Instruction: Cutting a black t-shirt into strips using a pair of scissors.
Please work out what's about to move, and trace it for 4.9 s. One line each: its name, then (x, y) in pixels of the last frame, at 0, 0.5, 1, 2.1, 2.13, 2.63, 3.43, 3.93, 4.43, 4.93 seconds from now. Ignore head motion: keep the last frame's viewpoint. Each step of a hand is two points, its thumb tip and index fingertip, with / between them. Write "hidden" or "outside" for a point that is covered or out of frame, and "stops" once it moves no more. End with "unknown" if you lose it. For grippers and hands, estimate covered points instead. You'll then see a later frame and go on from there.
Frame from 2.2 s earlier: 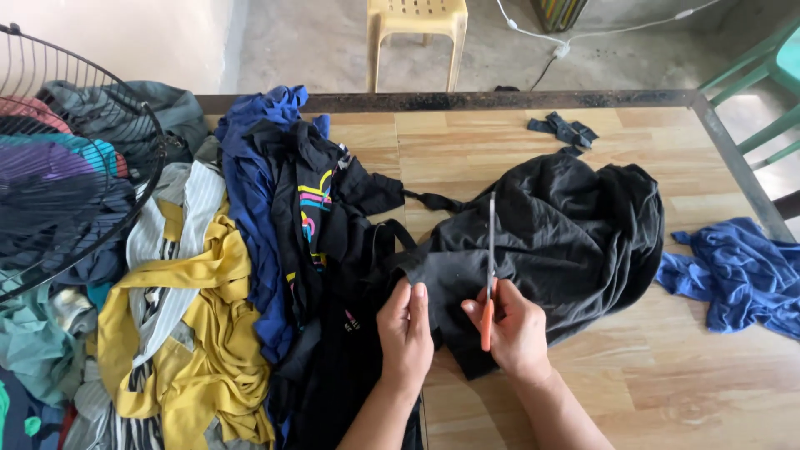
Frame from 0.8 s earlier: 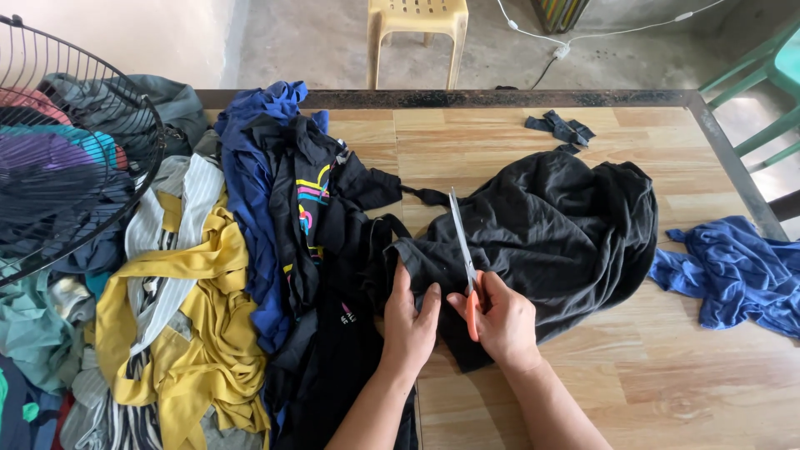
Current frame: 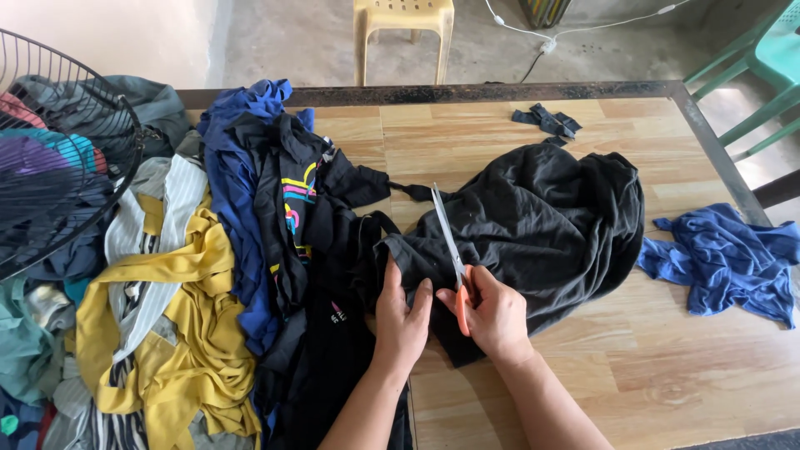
orange-handled scissors: (456, 270) (501, 268) (499, 280) (500, 387) (500, 390) (492, 383) (495, 371) (496, 367) (501, 375) (502, 380)
plain black t-shirt: (531, 238) (535, 235) (537, 243) (535, 247) (534, 248) (534, 240) (533, 238) (533, 239) (531, 243) (527, 254)
left hand: (429, 281)/(407, 240) (426, 272)/(409, 239) (417, 276)/(419, 263) (388, 258)/(403, 263) (388, 259)/(403, 263) (384, 255)/(402, 258) (453, 309)/(431, 250) (451, 302)/(432, 245) (440, 303)/(432, 248) (446, 323)/(444, 266)
right hand: (440, 290)/(470, 291) (477, 293)/(476, 291) (464, 303)/(470, 302) unknown

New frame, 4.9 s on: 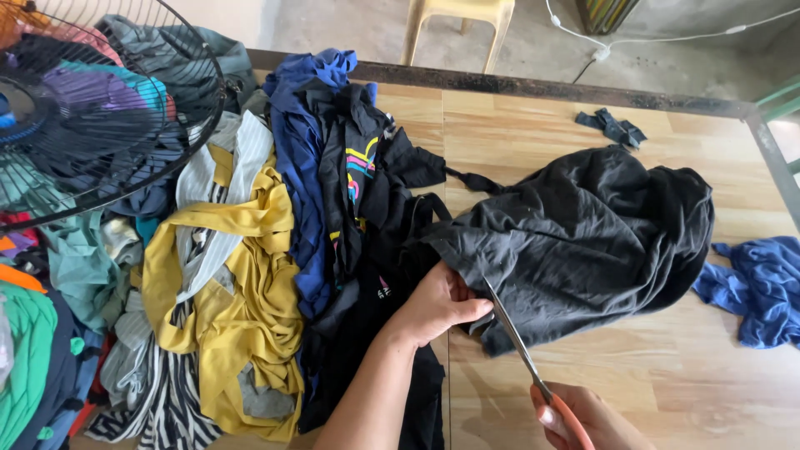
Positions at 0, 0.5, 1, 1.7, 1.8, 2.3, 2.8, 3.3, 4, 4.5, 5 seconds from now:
orange-handled scissors: (531, 370) (534, 369) (539, 375) (544, 372) (545, 371) (541, 370) (547, 364) stops
left hand: (488, 303)/(490, 250) (483, 301)/(489, 258) (479, 296)/(485, 258) (483, 313)/(488, 266) (482, 314)/(488, 267) (484, 324)/(492, 269) (481, 310)/(488, 274) (482, 320)/(490, 294) (482, 314)/(483, 300) (472, 298)/(476, 265) (473, 310)/(482, 258)
right hand: (538, 405)/(547, 422) (537, 406)/(543, 420) (546, 406)/(554, 418) (548, 407)/(561, 417) (546, 408)/(561, 417) (543, 406)/(560, 412) (548, 396)/(565, 408) (542, 398)/(566, 407) (550, 398)/(563, 399) (562, 405)/(573, 410) (553, 406)/(571, 407)

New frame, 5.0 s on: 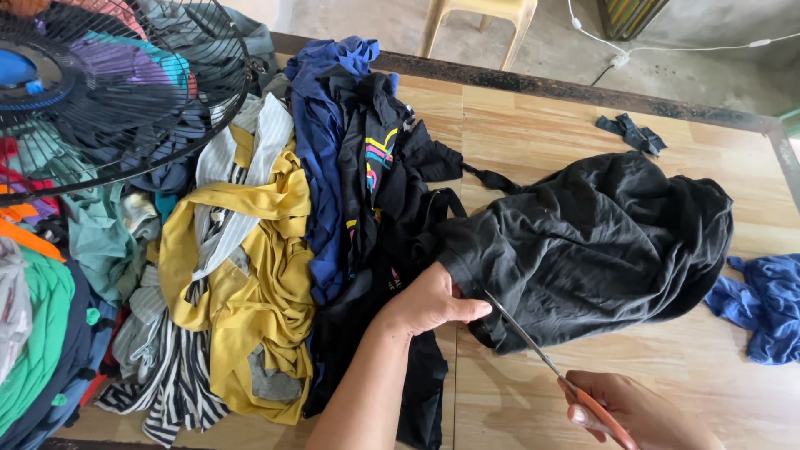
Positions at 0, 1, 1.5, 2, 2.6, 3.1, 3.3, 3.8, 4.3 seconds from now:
orange-handled scissors: (556, 373) (547, 373) (544, 369) (541, 366) (544, 364) (544, 360) (543, 361) (539, 357) (537, 356)
left hand: (487, 312)/(497, 261) (490, 329)/(504, 271) (491, 335)/(505, 299) (496, 347)/(513, 302) (497, 344)/(510, 295) (461, 252)/(476, 250) (481, 291)/(497, 262) (480, 304)/(498, 275) (480, 308)/(501, 275)

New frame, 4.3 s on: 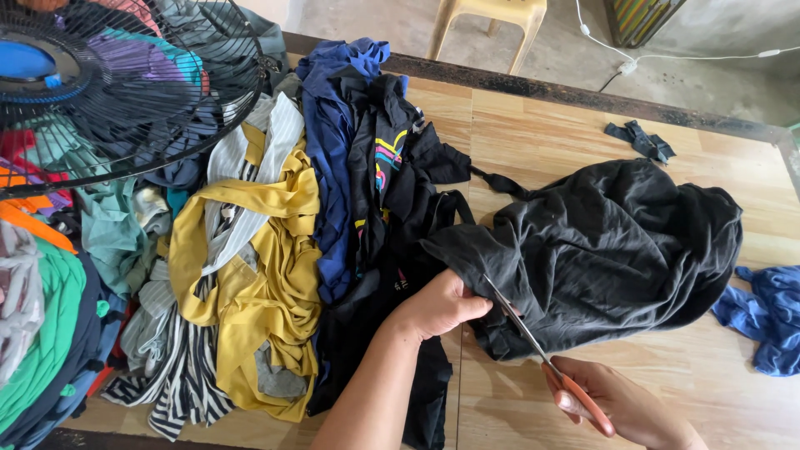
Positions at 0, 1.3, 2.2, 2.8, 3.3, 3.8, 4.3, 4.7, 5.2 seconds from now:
orange-handled scissors: (544, 356) (542, 343) (544, 367) (544, 380) (549, 379) (540, 369) (551, 370) (554, 367) (557, 365)
plain black t-shirt: (602, 256) (629, 291) (640, 286) (640, 287) (644, 281) (630, 270) stops
left hand: (488, 308)/(509, 276) (499, 311)/(507, 281) (470, 295)/(483, 280) (458, 295)/(471, 274) (463, 303)/(470, 273) (463, 308)/(476, 287) (473, 313)/(490, 293) (483, 316)/(501, 315) (446, 286)/(465, 273)
right hand: (544, 400)/(555, 393) (550, 371)/(547, 384) (558, 403)/(560, 416) (558, 422)/(561, 425) (568, 422)/(573, 431) (551, 409)/(560, 412) (566, 404)/(566, 410) (557, 403)/(575, 405) (565, 402)/(573, 402)

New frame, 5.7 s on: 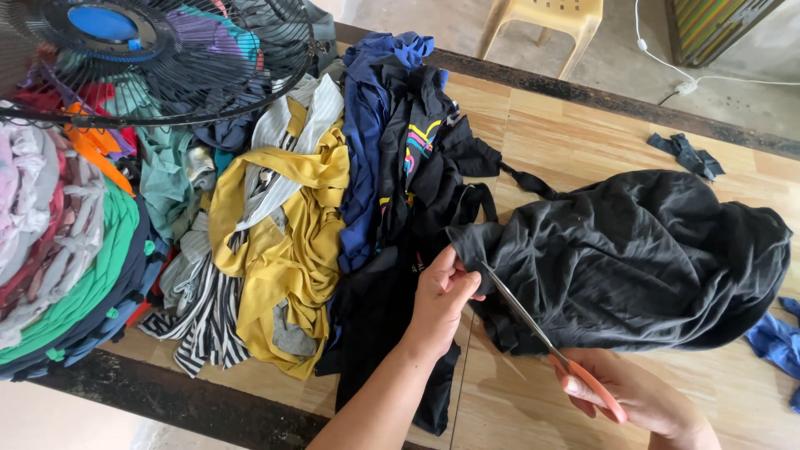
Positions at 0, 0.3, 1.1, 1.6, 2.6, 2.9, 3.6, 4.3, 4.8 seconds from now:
left hand: (478, 275)/(483, 250) (484, 280)/(487, 256) (492, 288)/(493, 256) (495, 290)/(493, 251) (487, 278)/(488, 264) (489, 281)/(488, 267) (496, 293)/(497, 275) (500, 301)/(502, 279) (453, 256)/(442, 282)
right hand: (562, 383)/(565, 391) (554, 381)/(551, 385) (554, 383)/(555, 386) (551, 379)/(555, 386) (558, 383)/(554, 386) (560, 381)/(566, 391) (556, 380)/(557, 385) (553, 376)/(565, 386) (545, 382)/(562, 389)

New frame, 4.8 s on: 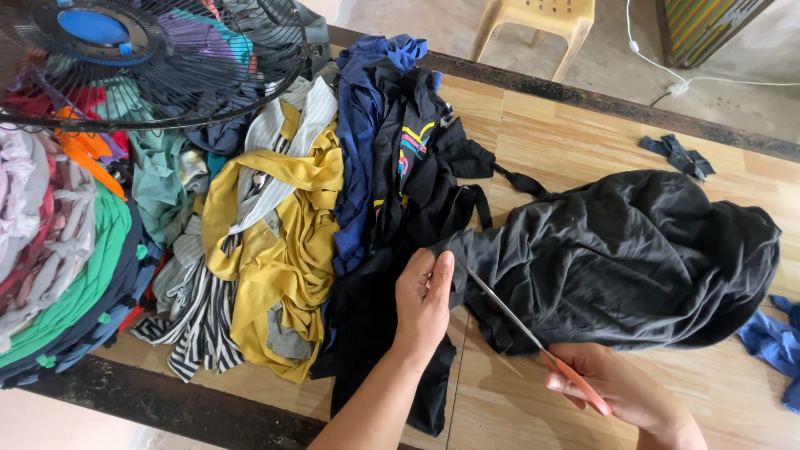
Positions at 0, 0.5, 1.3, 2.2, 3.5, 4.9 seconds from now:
left hand: (448, 257)/(438, 284) (474, 279)/(477, 255) (487, 289)/(486, 260) (478, 279)/(479, 264) (470, 273)/(456, 228) (481, 297)/(479, 245)

